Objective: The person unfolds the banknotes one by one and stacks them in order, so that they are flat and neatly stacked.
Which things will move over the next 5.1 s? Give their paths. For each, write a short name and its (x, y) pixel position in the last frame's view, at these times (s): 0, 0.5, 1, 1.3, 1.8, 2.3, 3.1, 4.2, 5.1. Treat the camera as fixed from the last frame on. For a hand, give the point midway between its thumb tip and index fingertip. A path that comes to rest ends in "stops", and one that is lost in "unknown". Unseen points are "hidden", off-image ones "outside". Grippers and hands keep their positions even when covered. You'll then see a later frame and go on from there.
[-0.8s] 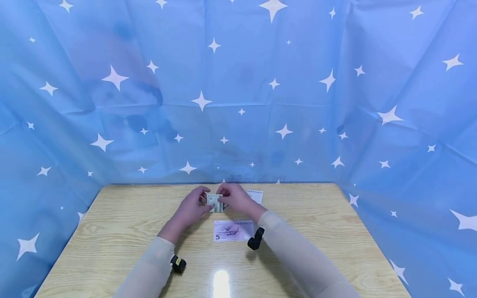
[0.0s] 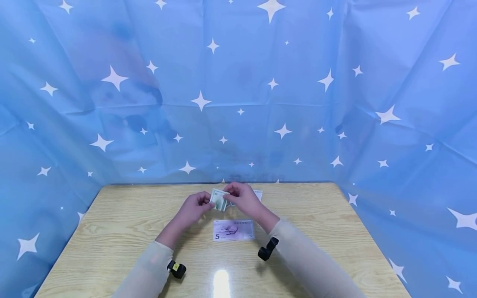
light green banknote: (219, 200) (223, 205) (227, 207) (227, 208) (228, 210) (228, 209) (231, 209) (234, 213) (234, 217)
left hand: (220, 204) (224, 201) (228, 202) (229, 203) (236, 205) (235, 203) (232, 206) (227, 210) (227, 212)
right hand: (229, 196) (235, 210) (240, 205) (241, 206) (241, 207) (242, 207) (249, 205) (257, 208) (257, 212)

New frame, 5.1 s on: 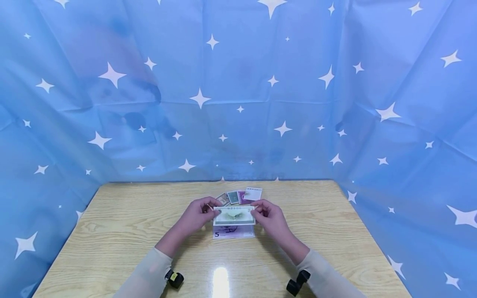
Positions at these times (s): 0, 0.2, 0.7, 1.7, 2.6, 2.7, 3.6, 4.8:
light green banknote: (234, 215) (234, 217) (234, 221) (233, 226) stops
left hand: (227, 210) (226, 212) (226, 217) (226, 222) (226, 223) (226, 223) (226, 219) (253, 191)
right hand: (257, 210) (256, 212) (255, 216) (254, 221) (253, 223) (253, 223) (255, 220) (262, 194)

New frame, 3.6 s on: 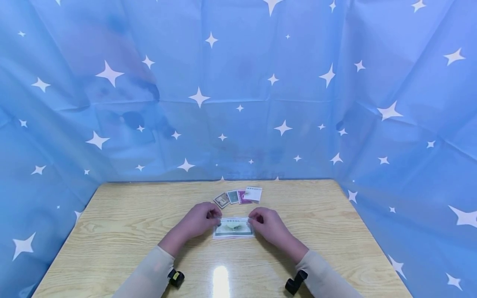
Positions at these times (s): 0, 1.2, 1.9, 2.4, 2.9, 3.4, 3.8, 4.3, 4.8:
white 1 banknote: (253, 194) (253, 194) (253, 193) (254, 193) (254, 194) (255, 195) (253, 198) (248, 203) (244, 210)
left hand: (226, 219) (253, 190) (254, 190) (256, 190) (256, 189) (256, 189) (253, 193) (248, 198) (243, 205)
right hand: (255, 220) (262, 194) (261, 195) (261, 195) (262, 194) (267, 191) (266, 193) (261, 198) (255, 204)

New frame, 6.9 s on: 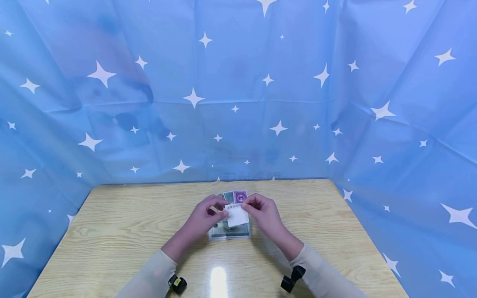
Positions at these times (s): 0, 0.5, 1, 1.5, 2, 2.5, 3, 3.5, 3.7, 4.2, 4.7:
white 1 banknote: (236, 214) (234, 215) (230, 215) (229, 217) (230, 220) (229, 223) (229, 226) stops
left hand: (235, 209) (233, 208) (230, 208) (230, 210) (227, 213) (226, 217) (225, 219) (225, 221) stops
right hand: (248, 205) (250, 205) (252, 207) (252, 208) (250, 211) (250, 214) (249, 217) (248, 219) stops

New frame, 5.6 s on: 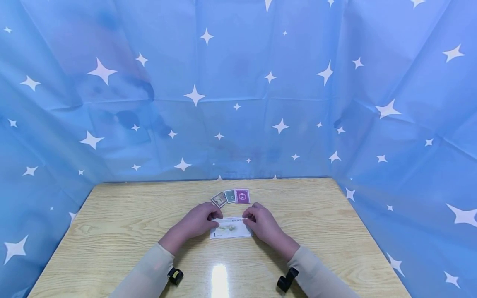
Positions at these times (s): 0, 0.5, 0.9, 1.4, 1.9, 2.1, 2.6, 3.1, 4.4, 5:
left hand: (226, 222) (228, 216) (237, 200) (245, 192) (245, 195) (245, 195) (245, 196) (245, 196) (244, 190) (244, 191)
right hand: (249, 220) (251, 215) (254, 201) (251, 194) (251, 196) (251, 196) (251, 196) (254, 192) (255, 187) (256, 188)

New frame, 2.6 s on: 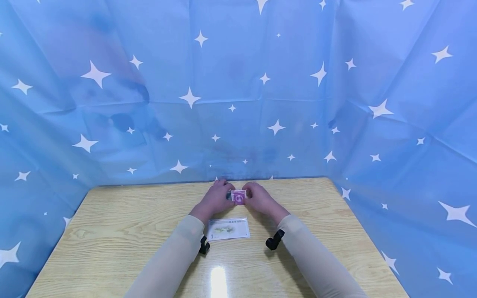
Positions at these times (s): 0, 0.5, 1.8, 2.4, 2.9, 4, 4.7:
right hand: (248, 197) (251, 193) (251, 188) (252, 189) stops

